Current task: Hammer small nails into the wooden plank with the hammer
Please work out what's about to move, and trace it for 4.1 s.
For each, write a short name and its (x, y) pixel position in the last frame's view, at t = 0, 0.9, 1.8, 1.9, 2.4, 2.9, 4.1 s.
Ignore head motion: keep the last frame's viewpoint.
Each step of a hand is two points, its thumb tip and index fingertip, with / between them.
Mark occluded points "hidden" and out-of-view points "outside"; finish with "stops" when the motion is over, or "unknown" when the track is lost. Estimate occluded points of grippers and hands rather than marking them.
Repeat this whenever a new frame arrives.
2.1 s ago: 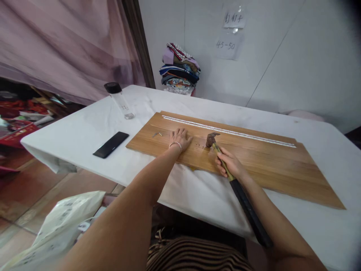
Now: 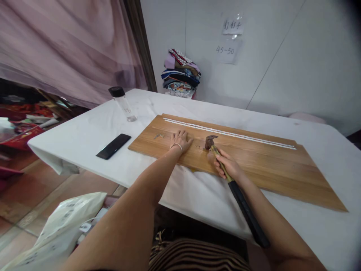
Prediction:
right hand: (213, 155)/(211, 146) (213, 154)/(214, 156) (213, 154)/(214, 155) stops

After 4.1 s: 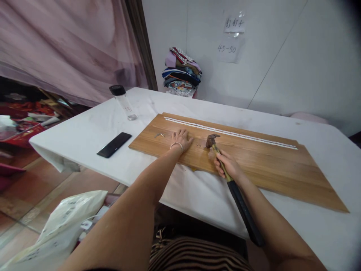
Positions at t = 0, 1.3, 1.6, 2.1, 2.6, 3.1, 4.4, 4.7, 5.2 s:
claw hammer with yellow and black handle: (232, 184) (229, 184) (228, 184) (228, 184) (228, 184) (228, 185) (201, 171) (180, 177) (194, 185)
left hand: (192, 137)/(190, 135) (191, 138)/(188, 134) (190, 139)/(188, 134) (190, 138)/(187, 134) (190, 139)/(187, 134) (190, 138)/(188, 134) (209, 129)/(209, 142) (204, 135)/(205, 147) (217, 151)/(215, 157)
right hand: (213, 153)/(212, 153) (211, 154)/(209, 153) (211, 153)/(208, 151) (211, 154)/(208, 151) (211, 154)/(207, 150) (211, 154)/(208, 150) (213, 156)/(208, 148) (245, 151)/(245, 148) (245, 153)/(245, 150)

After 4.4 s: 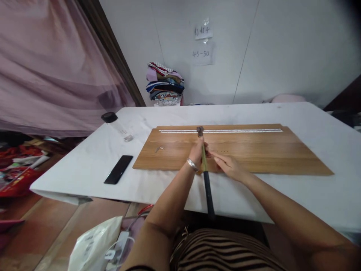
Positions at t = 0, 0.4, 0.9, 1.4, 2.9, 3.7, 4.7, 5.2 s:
claw hammer with yellow and black handle: (206, 173) (188, 183) (203, 187) (211, 183) (184, 181) stops
left hand: (203, 133)/(206, 145) (200, 140)/(204, 150) (215, 151)/(215, 157) (216, 149)/(217, 155) (202, 145)/(203, 151) stops
right hand: (213, 157)/(207, 150) (240, 144)/(240, 141) (241, 146)/(240, 143) (242, 146)/(242, 142) (238, 145)/(237, 142) stops

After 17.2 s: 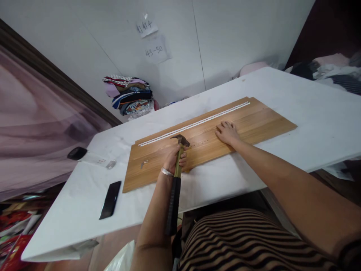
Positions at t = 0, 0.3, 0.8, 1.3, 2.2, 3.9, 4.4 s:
claw hammer with yellow and black handle: (177, 182) (177, 182) (177, 182) (177, 181) (177, 182) (203, 160) (226, 171)
left hand: (183, 143)/(185, 149) (184, 143)/(186, 149) (183, 143)/(186, 149) (183, 144)/(186, 149) (183, 143)/(185, 149) (187, 130)/(190, 136) unknown
right hand: (216, 131)/(216, 128) (216, 131)/(216, 129) (216, 131)/(216, 128) (216, 131)/(216, 128) (216, 131)/(216, 128) (205, 135)/(201, 142) (199, 155)/(205, 151)

